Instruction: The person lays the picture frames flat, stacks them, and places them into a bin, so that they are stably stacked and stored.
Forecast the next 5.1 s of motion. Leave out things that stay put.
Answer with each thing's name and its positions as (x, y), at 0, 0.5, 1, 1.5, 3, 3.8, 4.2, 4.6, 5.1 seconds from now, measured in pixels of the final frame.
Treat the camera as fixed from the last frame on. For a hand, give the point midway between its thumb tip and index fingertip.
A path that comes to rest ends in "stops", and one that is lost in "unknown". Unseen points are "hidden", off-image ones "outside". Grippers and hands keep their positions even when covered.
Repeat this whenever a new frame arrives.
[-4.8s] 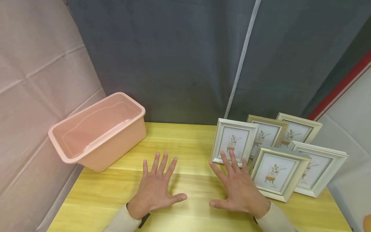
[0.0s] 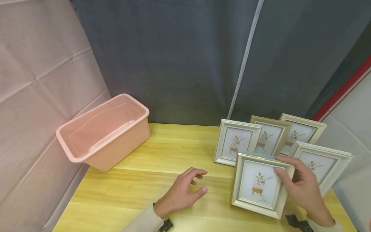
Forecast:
gold and blue picture frame: (260, 185) (243, 185) (232, 184) (230, 181) (216, 175) (211, 177) (207, 181) (203, 185) (203, 187)
left hand: (208, 182) (216, 179) (220, 179) (217, 181) (190, 177) (186, 173) (180, 173) stops
right hand: (280, 166) (260, 163) (250, 161) (248, 158) (243, 171) (235, 171) (228, 173) (224, 178) (223, 181)

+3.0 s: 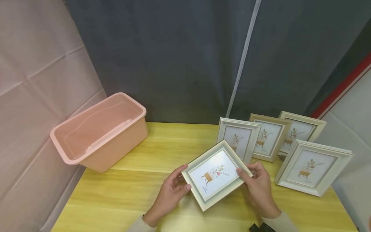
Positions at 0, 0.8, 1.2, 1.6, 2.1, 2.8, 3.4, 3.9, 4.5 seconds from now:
gold and blue picture frame: (216, 175) (210, 177) (206, 181) (202, 185) stops
left hand: (189, 177) (185, 173) (179, 174) (178, 175) (179, 175) (179, 176) stops
right hand: (243, 171) (234, 170) (228, 172) (223, 178) (222, 181) (223, 182) (228, 177) (245, 150) (250, 125)

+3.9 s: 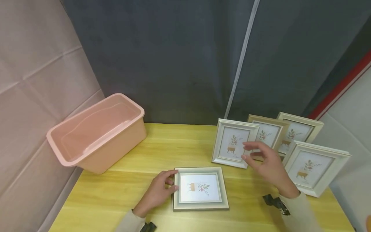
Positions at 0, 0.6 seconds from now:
right hand: (244, 151) (248, 127)

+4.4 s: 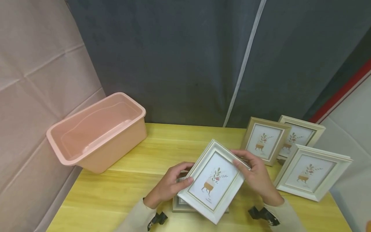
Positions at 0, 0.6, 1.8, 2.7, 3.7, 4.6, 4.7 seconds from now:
white picture frame with gold trim: (214, 181) (212, 182) (208, 176) (205, 183) (200, 184) stops
left hand: (196, 173) (192, 176) (185, 176) (179, 171) (176, 172) stops
right hand: (233, 157) (232, 161) (234, 167) (227, 179) (222, 181) stops

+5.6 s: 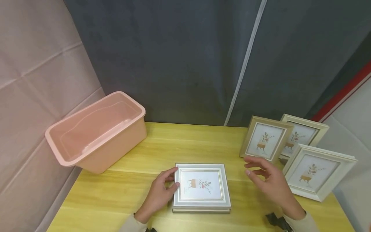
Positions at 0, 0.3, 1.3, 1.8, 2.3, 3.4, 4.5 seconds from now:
white picture frame with gold trim: (311, 173) (311, 173) (311, 173) (311, 173) (311, 173) (301, 179) (261, 168)
right hand: (247, 166) (265, 161) (320, 143) (326, 144) (323, 146) (319, 153) (289, 150)

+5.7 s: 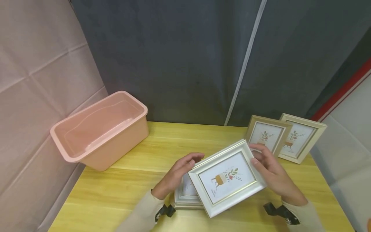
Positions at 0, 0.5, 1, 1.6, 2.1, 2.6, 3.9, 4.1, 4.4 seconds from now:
white picture frame with gold trim: (227, 177) (222, 176) (214, 175) (211, 177) (207, 181) (204, 182) stops
left hand: (199, 159) (194, 157) (189, 163) (187, 171) (182, 170) (179, 169) (180, 171) stops
right hand: (251, 153) (247, 154) (241, 156) (237, 164) (230, 170) (227, 174) (227, 175) (229, 174) (237, 166)

